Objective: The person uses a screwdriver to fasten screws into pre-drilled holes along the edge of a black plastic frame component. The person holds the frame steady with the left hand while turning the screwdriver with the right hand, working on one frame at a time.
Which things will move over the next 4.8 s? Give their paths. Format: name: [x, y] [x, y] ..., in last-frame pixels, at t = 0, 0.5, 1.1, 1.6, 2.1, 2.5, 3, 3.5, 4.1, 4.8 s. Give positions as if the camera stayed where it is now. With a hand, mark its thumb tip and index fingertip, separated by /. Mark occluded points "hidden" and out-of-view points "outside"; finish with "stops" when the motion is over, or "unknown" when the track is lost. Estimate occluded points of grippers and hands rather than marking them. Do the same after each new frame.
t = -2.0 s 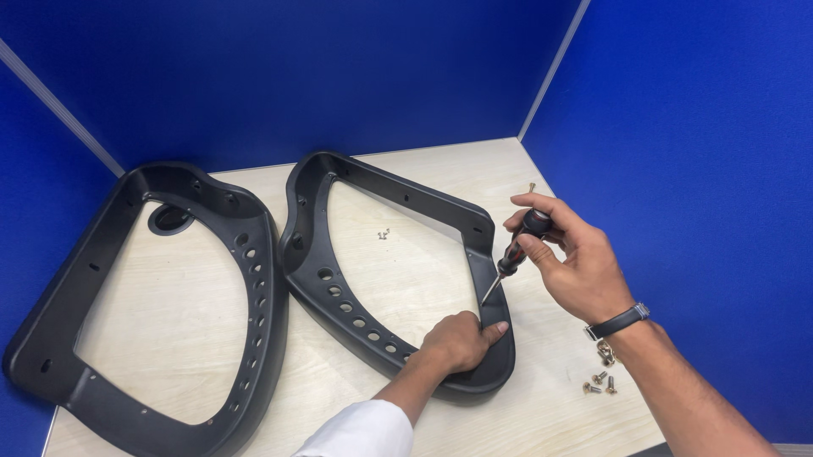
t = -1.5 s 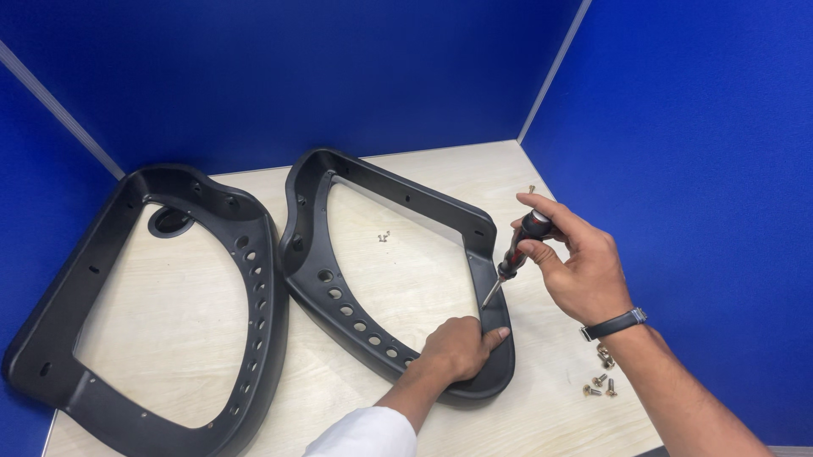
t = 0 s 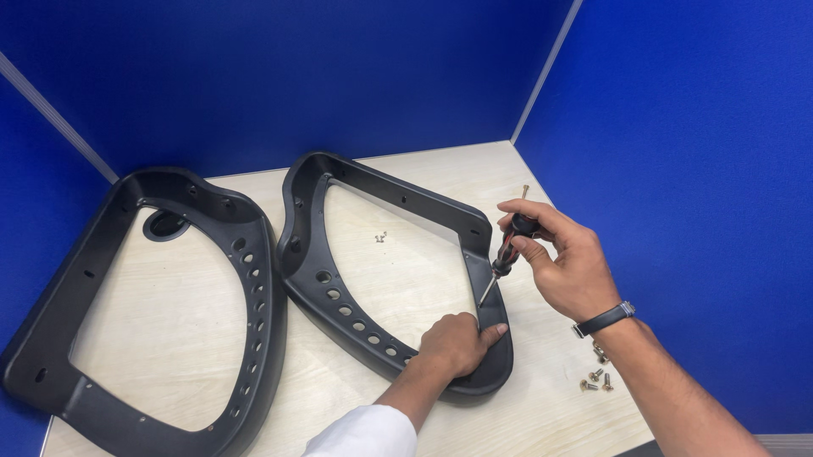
right hand: [507, 242]/[499, 207] [509, 238]/[508, 195] [510, 246]/[507, 207] [496, 254]/[497, 216] [499, 249]/[501, 209] [515, 244]/[509, 203] [502, 243]/[501, 207] [495, 252]/[496, 218] [497, 242]/[500, 208] [501, 241]/[504, 204]

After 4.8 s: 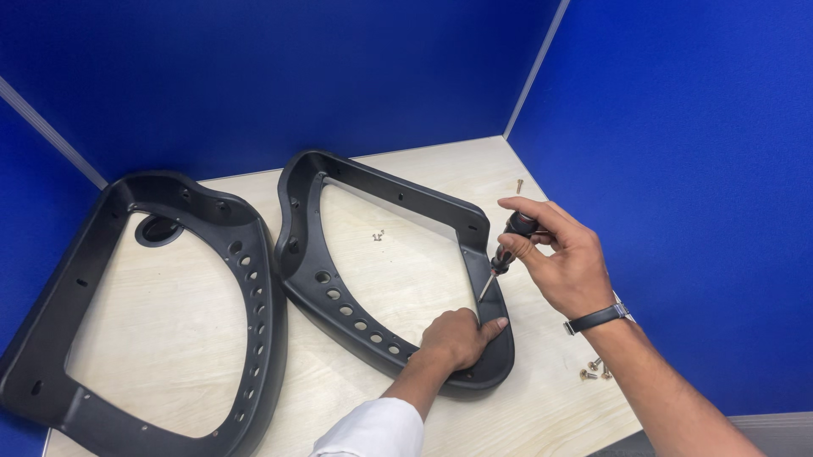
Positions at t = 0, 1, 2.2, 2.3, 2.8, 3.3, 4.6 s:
right hand: [500, 239]/[502, 202] [518, 237]/[513, 198] [518, 240]/[516, 198] [521, 241]/[515, 198] [515, 240]/[514, 199] [507, 237]/[511, 207] [512, 242]/[515, 210]

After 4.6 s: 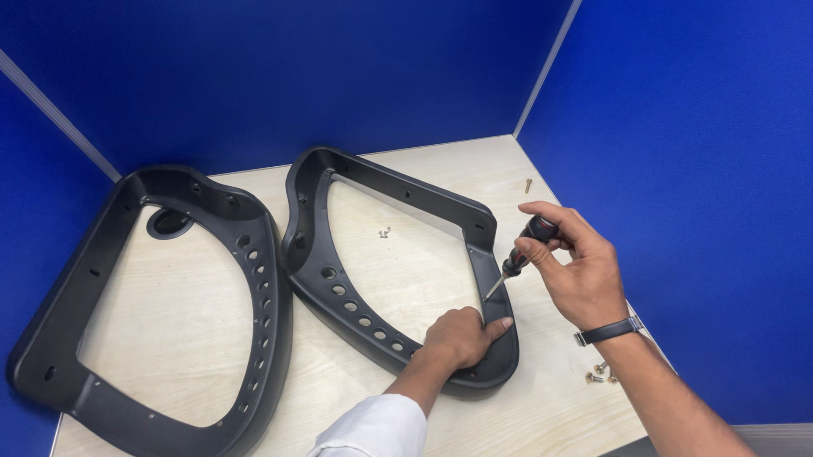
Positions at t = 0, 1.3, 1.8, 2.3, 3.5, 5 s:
right hand: [518, 241]/[523, 208] [513, 241]/[516, 207] [510, 243]/[516, 208] [520, 240]/[522, 201] [524, 244]/[516, 203] [505, 251]/[505, 214]

